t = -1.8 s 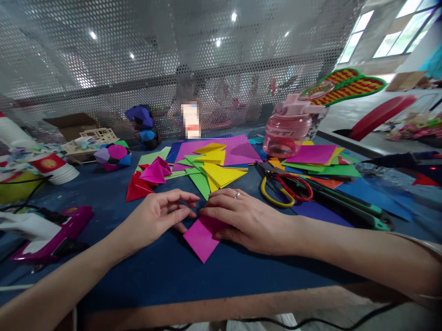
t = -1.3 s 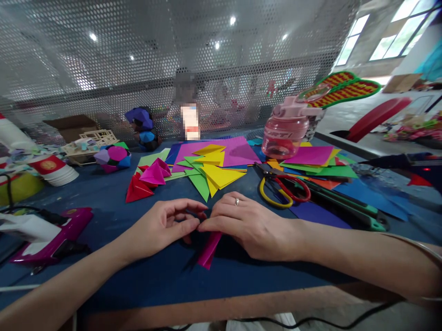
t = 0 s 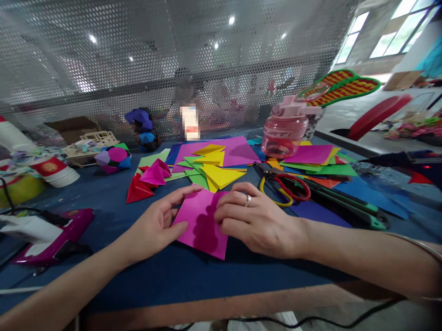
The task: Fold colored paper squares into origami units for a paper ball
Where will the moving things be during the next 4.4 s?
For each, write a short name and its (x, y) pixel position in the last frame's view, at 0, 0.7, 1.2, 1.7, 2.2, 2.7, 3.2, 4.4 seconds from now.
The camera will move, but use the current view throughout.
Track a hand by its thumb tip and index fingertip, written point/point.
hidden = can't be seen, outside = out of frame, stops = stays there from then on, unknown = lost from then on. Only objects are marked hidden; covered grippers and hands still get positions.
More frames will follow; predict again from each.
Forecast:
magenta origami paper square: (203, 222) (203, 230) (217, 231) (217, 239) (209, 227) (210, 225) (208, 227) (211, 242)
left hand: (194, 222)/(203, 190) (196, 257)/(204, 215) (193, 239)/(202, 235) (193, 257)/(214, 253) (201, 227)/(202, 221) (206, 230)/(203, 212) (202, 222)/(198, 225) (199, 223)/(190, 241)
right hand: (226, 223)/(223, 233) (220, 236)/(206, 222) (234, 219)/(221, 227) (225, 260)/(227, 242) (216, 226)/(222, 219) (214, 230)/(224, 214) (216, 222)/(222, 219) (216, 222)/(223, 230)

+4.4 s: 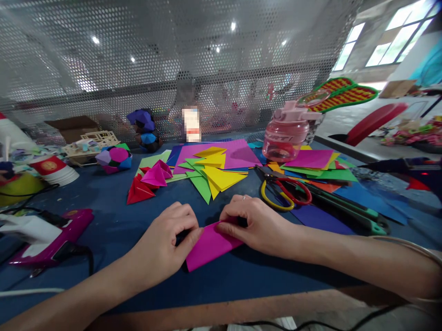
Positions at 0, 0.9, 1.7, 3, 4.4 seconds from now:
left hand: (202, 225)/(192, 244) (209, 280)/(225, 260) (223, 297)/(223, 259) (202, 303)/(204, 271) (171, 319)/(192, 276)
right hand: (219, 225)/(225, 233) (220, 227)/(225, 228) (222, 246)/(215, 234) (231, 273)/(204, 271) (263, 234)/(253, 254)

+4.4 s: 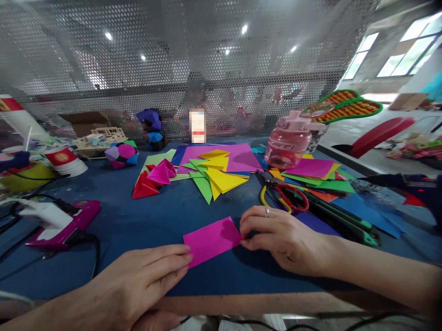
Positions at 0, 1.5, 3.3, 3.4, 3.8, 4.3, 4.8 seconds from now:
magenta origami paper square: (212, 241) (208, 223) (205, 213) (204, 216) (208, 218) stops
left hand: (170, 304)/(191, 268) (202, 220)/(201, 187) (185, 227)/(201, 204) (185, 225)/(199, 203) (182, 228)/(204, 218) (191, 242)/(210, 249) (193, 240)/(210, 252)
right hand: (260, 236)/(249, 253) (226, 234)/(224, 237) unknown

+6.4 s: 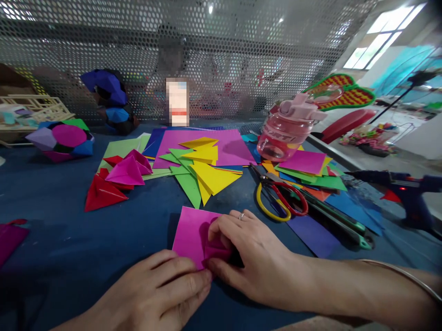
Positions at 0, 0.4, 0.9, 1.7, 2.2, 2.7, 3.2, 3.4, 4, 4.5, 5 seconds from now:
magenta origami paper square: (200, 240) (203, 241) (205, 239) (206, 248) (211, 248) (210, 245) (207, 247) (207, 246) (206, 245) (206, 240) (208, 244)
left hand: (199, 290)/(217, 289) (208, 289)/(225, 291) (197, 294)/(221, 299) (188, 268)/(198, 285) (198, 257)/(200, 272) (198, 254)/(202, 248) (199, 246)/(198, 223) (190, 239)/(196, 220) (177, 228)/(190, 210) (206, 328)/(228, 293) (210, 316)/(217, 291)
right hand: (213, 259)/(216, 245) (224, 250)/(215, 233) (231, 245)/(212, 234) (233, 299)/(210, 293) (229, 301)/(209, 298) (232, 305)/(204, 294) (236, 324)/(206, 297) outside/(205, 297) outside/(204, 296) (235, 323)/(214, 301) (240, 213)/(219, 211)

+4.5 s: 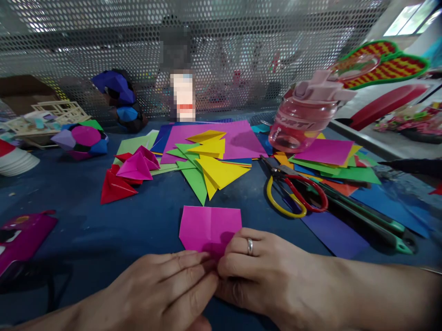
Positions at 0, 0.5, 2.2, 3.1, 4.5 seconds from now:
left hand: (207, 320)/(230, 289) (212, 309)/(219, 286) unknown
right hand: (237, 320)/(216, 295) (247, 208)/(224, 205) (243, 229)/(236, 232) (225, 265)/(223, 266) (211, 247)/(218, 230)

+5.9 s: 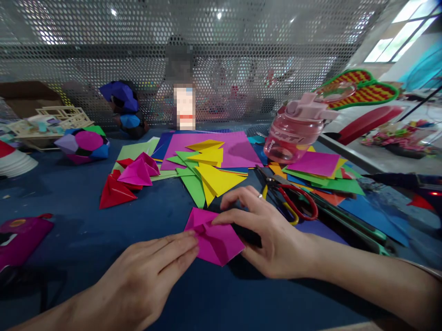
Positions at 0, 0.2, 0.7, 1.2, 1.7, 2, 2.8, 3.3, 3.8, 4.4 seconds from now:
magenta origami paper square: (213, 236) (212, 242) (206, 244) (200, 240) (200, 240) (200, 241) (201, 237) (203, 236) (206, 237) (206, 240)
left hand: (171, 260)/(202, 256) (174, 259)/(202, 253) (190, 296)/(207, 282) (185, 293)/(206, 281) (197, 291)/(216, 263) (184, 289)/(206, 281) (185, 288)/(210, 271) (192, 297)/(215, 275) (187, 297)/(210, 279) (168, 292)/(208, 292)
right hand: (238, 236)/(216, 226) (234, 243)/(222, 249) (224, 275)/(221, 272) (210, 247)/(220, 251) (209, 275)/(219, 269) (209, 258)/(224, 260) (211, 246)/(223, 249) (214, 244)/(223, 243) (214, 246)/(221, 228) (221, 245)/(223, 227)

